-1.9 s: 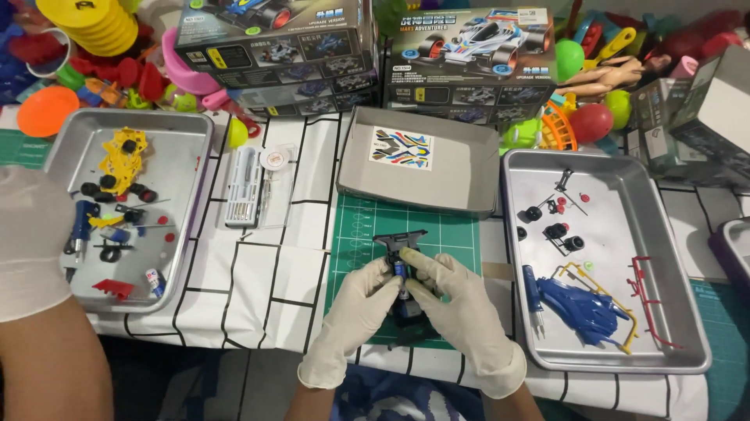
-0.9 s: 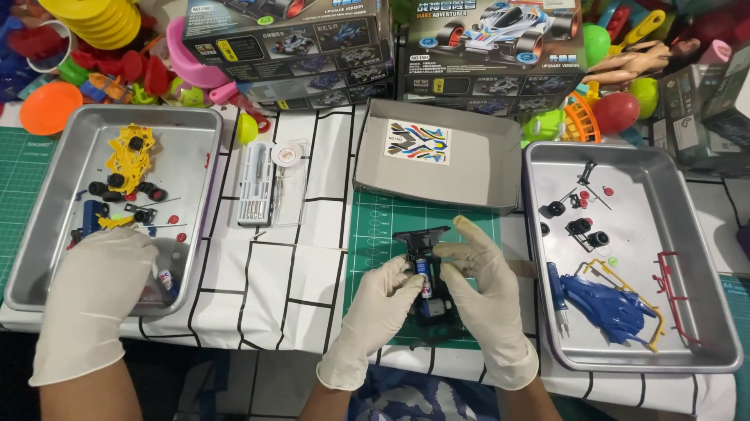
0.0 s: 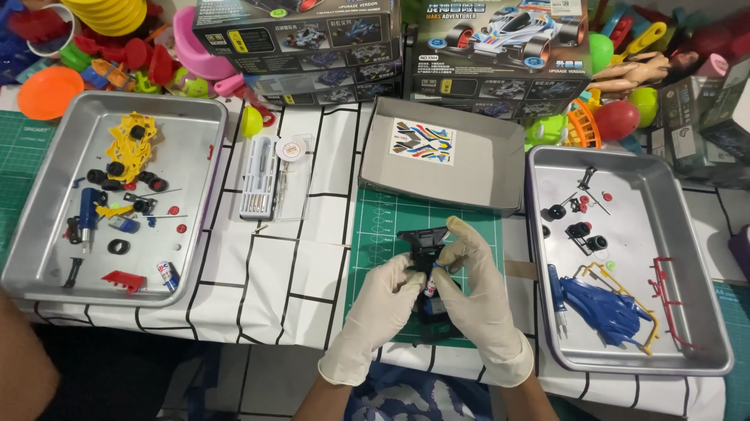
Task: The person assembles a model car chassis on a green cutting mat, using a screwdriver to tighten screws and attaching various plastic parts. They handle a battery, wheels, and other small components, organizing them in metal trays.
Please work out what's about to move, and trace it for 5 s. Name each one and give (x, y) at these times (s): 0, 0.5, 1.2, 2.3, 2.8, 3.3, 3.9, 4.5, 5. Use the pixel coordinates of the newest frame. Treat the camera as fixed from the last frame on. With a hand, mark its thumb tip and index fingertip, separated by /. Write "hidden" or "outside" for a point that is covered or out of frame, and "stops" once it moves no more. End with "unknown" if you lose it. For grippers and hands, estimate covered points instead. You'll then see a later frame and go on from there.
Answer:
black model car chassis: (430, 284) (431, 284) (450, 264) (423, 276) (425, 278) (420, 277) (425, 280) stops
blue and white battery: (431, 284) (479, 236) hidden (180, 252) stops
left hand: (424, 275)/(437, 257) (419, 274)/(403, 246) outside (413, 275)/(407, 245) (416, 267)/(416, 239) (410, 269)/(406, 241) (418, 268)/(406, 242) (418, 266)/(432, 255) (417, 273)/(431, 254)
right hand: (441, 271)/(451, 225) (491, 224)/(533, 165) (186, 241)/(159, 223) (456, 249)/(455, 238) (470, 243)/(448, 217) (453, 252)/(445, 233) (462, 257)/(467, 244) (444, 263)/(448, 254) (442, 261)/(447, 255)

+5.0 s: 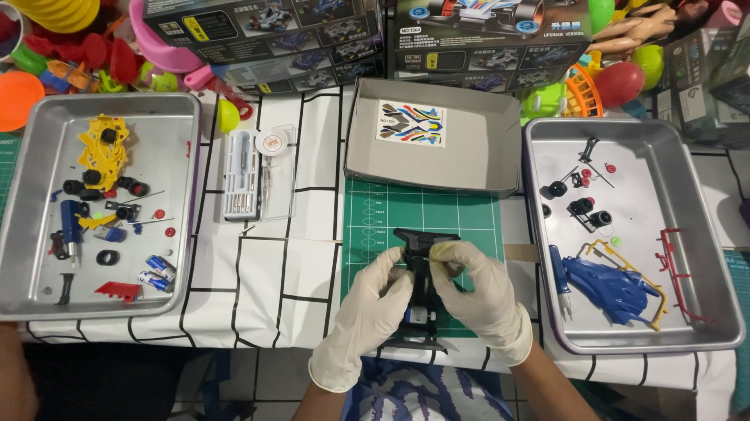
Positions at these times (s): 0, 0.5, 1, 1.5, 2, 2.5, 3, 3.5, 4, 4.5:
left hand: (409, 277)/(423, 254) (411, 268)/(425, 249) (413, 266)/(425, 249) (414, 265)/(426, 248) (417, 265)/(421, 278) (410, 265)/(420, 258) (408, 264)/(411, 264) (403, 261)/(393, 275) (410, 259)/(424, 264) (407, 259)/(417, 275)
right hand: (435, 261)/(439, 256) (437, 261)/(432, 260) (438, 264)/(437, 259) (435, 262)/(436, 265) (435, 266)/(434, 270) (435, 267)/(436, 275) (448, 267)/(448, 274) (537, 303)/(521, 278) (613, 218)/(603, 198) (625, 217)/(598, 208)

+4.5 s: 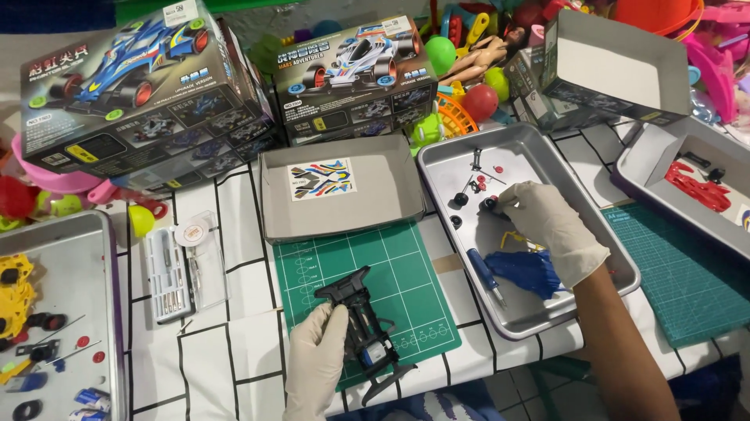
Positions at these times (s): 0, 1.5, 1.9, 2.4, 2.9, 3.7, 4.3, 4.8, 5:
black model car chassis: (363, 332) (363, 338) (355, 340) (354, 341) (353, 341) (350, 340) stops
blue car body shell: (525, 271) (525, 271) (524, 275) (543, 244) (561, 243) (526, 274) stops
black wheel: (508, 216) (508, 216) (508, 216) (508, 216) (508, 216) (519, 210) (527, 206) (526, 211) (526, 214)
left hand: (343, 306)/(355, 318) (340, 312)/(344, 331) (334, 316)/(344, 324) (334, 318)/(343, 318) (332, 317)/(332, 338) (330, 319)/(333, 319) (333, 316)/(342, 315) stops
right hand: (518, 209)/(497, 207) (488, 247)/(493, 233) (528, 294)/(522, 254) (548, 260)/(556, 229) (564, 259)/(579, 232) (519, 216)/(513, 217) (548, 202)/(523, 201) (525, 206)/(512, 182) (507, 207)/(494, 194)

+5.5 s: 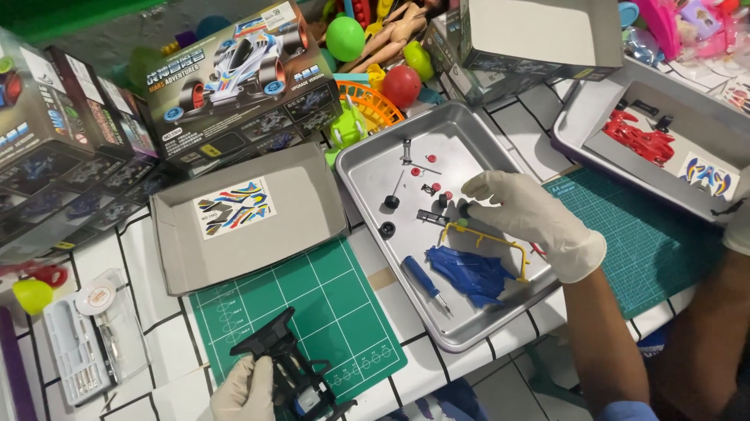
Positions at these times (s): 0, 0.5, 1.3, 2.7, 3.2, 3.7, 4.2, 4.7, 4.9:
black model car chassis: (291, 372) (294, 373) (300, 389) (294, 383) stops
blue car body shell: (468, 274) (468, 274) (468, 274) (573, 198) (490, 246) (459, 261) (465, 261) (525, 216) (471, 267)
gray cardboard box tray with sticker sheet: (250, 219) (250, 219) (268, 250) (238, 266) stops
left hand: (266, 359)/(271, 355) (271, 360)/(284, 351) (276, 377)/(292, 383) (269, 369)/(277, 365) (271, 368)/(276, 358) (274, 367)/(279, 359) (273, 368)/(281, 367) (268, 368)/(275, 368) (269, 368)/(271, 362)
right hand: (470, 208)/(465, 195) (450, 246)/(464, 222) (346, 262)/(323, 259) (559, 248)/(581, 176) (494, 280)/(485, 224) (466, 285)/(467, 242) (470, 297)/(471, 238) (533, 263)/(537, 214) (493, 297)/(481, 247)

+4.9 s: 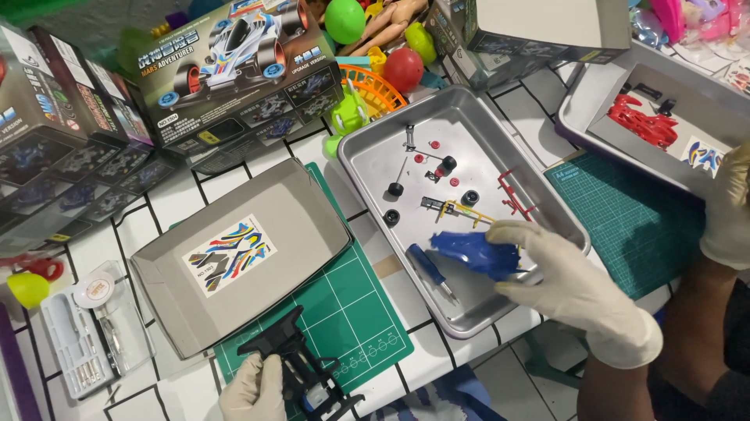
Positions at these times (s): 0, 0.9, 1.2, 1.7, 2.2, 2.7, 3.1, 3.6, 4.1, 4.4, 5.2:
blue car body shell: (478, 254) (469, 253) (469, 253) (469, 253) (469, 253) (469, 253) (469, 253) (469, 253) (469, 253) (471, 252) (524, 209)
yellow plastic sprue: (478, 218) (478, 218) (478, 218) (507, 207) (516, 231) (495, 220) stops
flat black plastic clip: (437, 205) (437, 205) (437, 205) (437, 205) (437, 205) (468, 151) (441, 205) stops
black wheel: (470, 199) (472, 190) (477, 182) stops
small black bracket with metal strip: (410, 138) (410, 138) (410, 138) (410, 138) (410, 138) (410, 138) (410, 138) (429, 116) (472, 151) stops
right hand: (501, 284)/(489, 234) (482, 185)/(468, 188) (498, 156)/(486, 153) (487, 177)/(477, 165) (471, 212)/(463, 211) (467, 164)/(471, 152) (442, 178)/(438, 177) (433, 126)/(427, 127) (497, 161)/(485, 149) (490, 263)/(488, 227) (581, 221)/(528, 206)

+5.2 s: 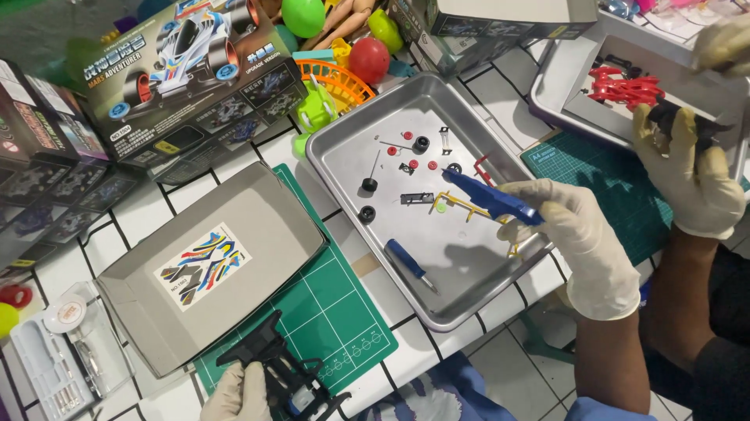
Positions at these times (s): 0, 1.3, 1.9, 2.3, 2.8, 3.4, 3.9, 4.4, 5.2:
blue car body shell: (495, 199) (457, 229) (453, 238) (432, 260) stops
yellow plastic sprue: (478, 213) (478, 213) (478, 213) (478, 213) (478, 213) (494, 232) (491, 228) (485, 229) (476, 212)
flat black plastic clip: (417, 199) (417, 199) (417, 199) (417, 199) (417, 199) (427, 191) (426, 218) (442, 203) (421, 229)
left hand: (257, 364)/(264, 359) (267, 363)/(276, 385) (257, 368)/(263, 374) (258, 368)/(270, 366) (265, 358)/(274, 355) (258, 360)/(265, 360) (260, 358)/(265, 353) (264, 360)/(271, 356) (269, 359)/(279, 364)
right hand: (548, 209)/(500, 195) (461, 266)/(473, 219) (457, 277)/(466, 227) (463, 265)/(448, 236) (432, 198)/(416, 185) (443, 203)/(447, 201) (460, 208)/(440, 190) (452, 202)/(421, 187) (437, 249)/(421, 240)

